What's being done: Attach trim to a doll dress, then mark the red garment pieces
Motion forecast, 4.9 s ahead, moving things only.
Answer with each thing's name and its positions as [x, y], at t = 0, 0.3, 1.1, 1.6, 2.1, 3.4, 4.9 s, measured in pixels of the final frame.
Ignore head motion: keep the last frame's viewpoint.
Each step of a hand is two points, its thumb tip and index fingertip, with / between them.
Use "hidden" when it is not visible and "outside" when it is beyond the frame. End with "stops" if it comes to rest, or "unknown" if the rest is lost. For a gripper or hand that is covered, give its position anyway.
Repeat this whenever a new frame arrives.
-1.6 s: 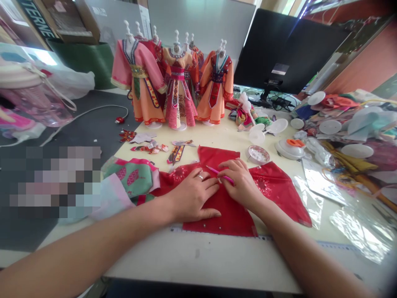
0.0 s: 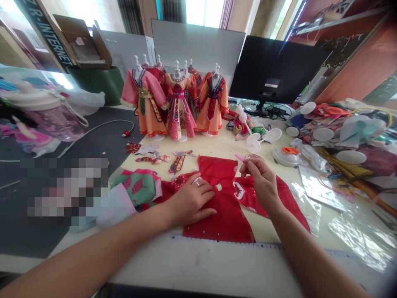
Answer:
pink pen tool: [245, 163] [255, 160] [235, 147] [246, 152] [255, 180] [254, 182] [257, 178]
left hand: [217, 210]/[216, 197] [213, 210]/[213, 197] [212, 210]/[213, 199] [207, 198]/[210, 193] [201, 188]/[202, 192] [215, 147]/[216, 147] [226, 165]/[222, 169]
right hand: [248, 163]/[244, 164] [251, 159]/[248, 157] [230, 149]/[229, 147] [244, 151]/[243, 150] [253, 182]/[251, 178] [254, 185]/[251, 181] [254, 184]/[249, 178]

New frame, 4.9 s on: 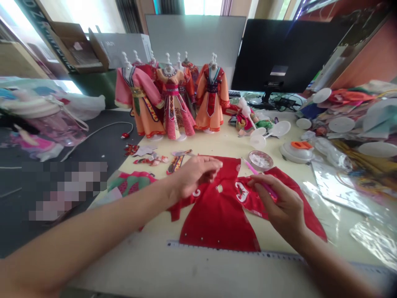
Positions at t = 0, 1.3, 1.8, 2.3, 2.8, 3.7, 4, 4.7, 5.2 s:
pink pen tool: [261, 179] [220, 189] [221, 191] [221, 190] [243, 205] [237, 207] [237, 207] [248, 203] [268, 241]
left hand: [224, 165]/[219, 170] [220, 199]/[217, 200] [218, 198]/[215, 202] [216, 198]/[213, 203] [211, 194]/[207, 196] [213, 192]/[208, 198] [212, 193]/[209, 199] [210, 191]/[208, 194] [214, 202]/[210, 205]
right hand: [257, 186]/[251, 179] [220, 201]/[215, 199] [220, 201]/[214, 199] [221, 202]/[214, 199] [242, 207]/[233, 203] [236, 208]/[228, 206] [237, 208]/[230, 207] [246, 205]/[241, 201] [274, 240]/[266, 241]

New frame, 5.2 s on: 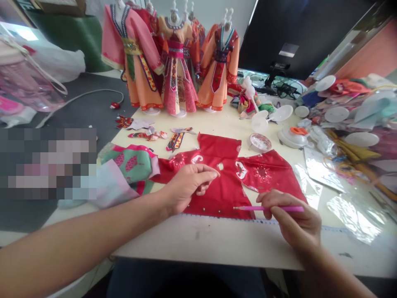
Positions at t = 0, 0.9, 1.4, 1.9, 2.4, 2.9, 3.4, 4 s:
pink pen tool: [269, 209] [268, 219] stops
left hand: [219, 175]/[215, 178] [226, 191]/[224, 193] [217, 170]/[214, 173] [231, 203]/[227, 195] [235, 209]/[237, 197] [235, 214]/[245, 202] [233, 210]/[245, 201] [234, 214]/[247, 206]
right hand: [273, 208]/[268, 208] [270, 220]/[265, 223] stops

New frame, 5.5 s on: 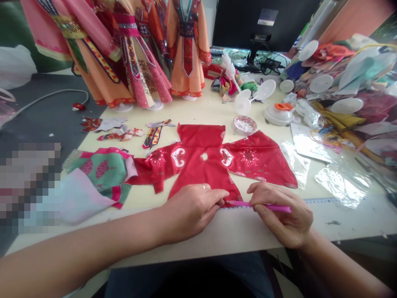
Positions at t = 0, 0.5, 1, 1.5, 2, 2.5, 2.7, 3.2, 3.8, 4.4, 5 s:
pink pen tool: [259, 206] [260, 201] [234, 208] [243, 200] [217, 158] [216, 169] [218, 174] [218, 181] [218, 180] [218, 181] [227, 175]
left hand: [221, 206]/[230, 198] [216, 193]/[222, 181] [191, 162]/[193, 156] [198, 169]/[197, 157] [197, 165]/[194, 153] [196, 162]/[193, 152] [191, 159]/[189, 149] [189, 157]/[187, 147] [192, 159]/[189, 149] stops
right hand: [259, 205]/[251, 209] [257, 205]/[245, 201] [241, 219]/[221, 208] [246, 205]/[230, 200] [219, 166]/[201, 160] [219, 176]/[201, 171] [221, 178]/[204, 176] [220, 183]/[205, 181] [221, 181]/[204, 179] [223, 182]/[204, 182] [229, 177]/[214, 176]

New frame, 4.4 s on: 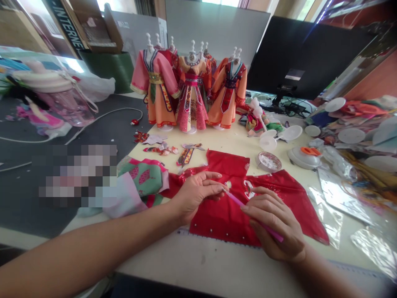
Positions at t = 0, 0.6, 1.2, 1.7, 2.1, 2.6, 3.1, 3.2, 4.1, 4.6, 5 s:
pink pen tool: [252, 215] [262, 211] [266, 255] [282, 264] [278, 261] [277, 259] [278, 260] [278, 260] [294, 264] [284, 249] [281, 249]
left hand: [225, 186]/[221, 177] [224, 188]/[223, 178] [228, 196]/[229, 185] [236, 283]/[253, 294] [232, 287]/[251, 297] [238, 235]/[254, 232] [237, 241]/[257, 205] [237, 242]/[258, 206] [236, 239]/[257, 199] [235, 212]/[232, 179] [235, 212]/[233, 181]
right hand: [255, 217]/[241, 213] [261, 213]/[251, 210] [269, 259]/[257, 257] [282, 263]/[273, 266] [280, 262]/[268, 261] [279, 259]/[265, 260] [280, 260]/[266, 261] [279, 260]/[266, 261] [290, 256]/[279, 260] [283, 255]/[271, 248] [282, 256]/[269, 250]

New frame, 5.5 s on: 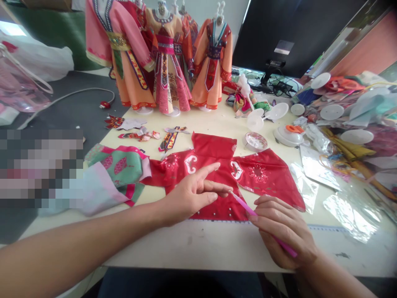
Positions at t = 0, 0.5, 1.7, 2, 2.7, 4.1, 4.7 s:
pink pen tool: [262, 223] [261, 226] [243, 233] [244, 233] [251, 239] [259, 221] [259, 222]
left hand: [220, 196]/[220, 163] [214, 184]/[217, 160] [209, 203]/[227, 192] [213, 203]/[226, 191] [218, 203]/[230, 189] [221, 198]/[233, 191] [218, 197]/[231, 191]
right hand: [264, 227]/[252, 223] [262, 230]/[250, 227] [250, 240]/[233, 240] [250, 241]/[233, 239] [255, 242]/[238, 243] [258, 224]/[248, 220] [259, 224]/[248, 222]

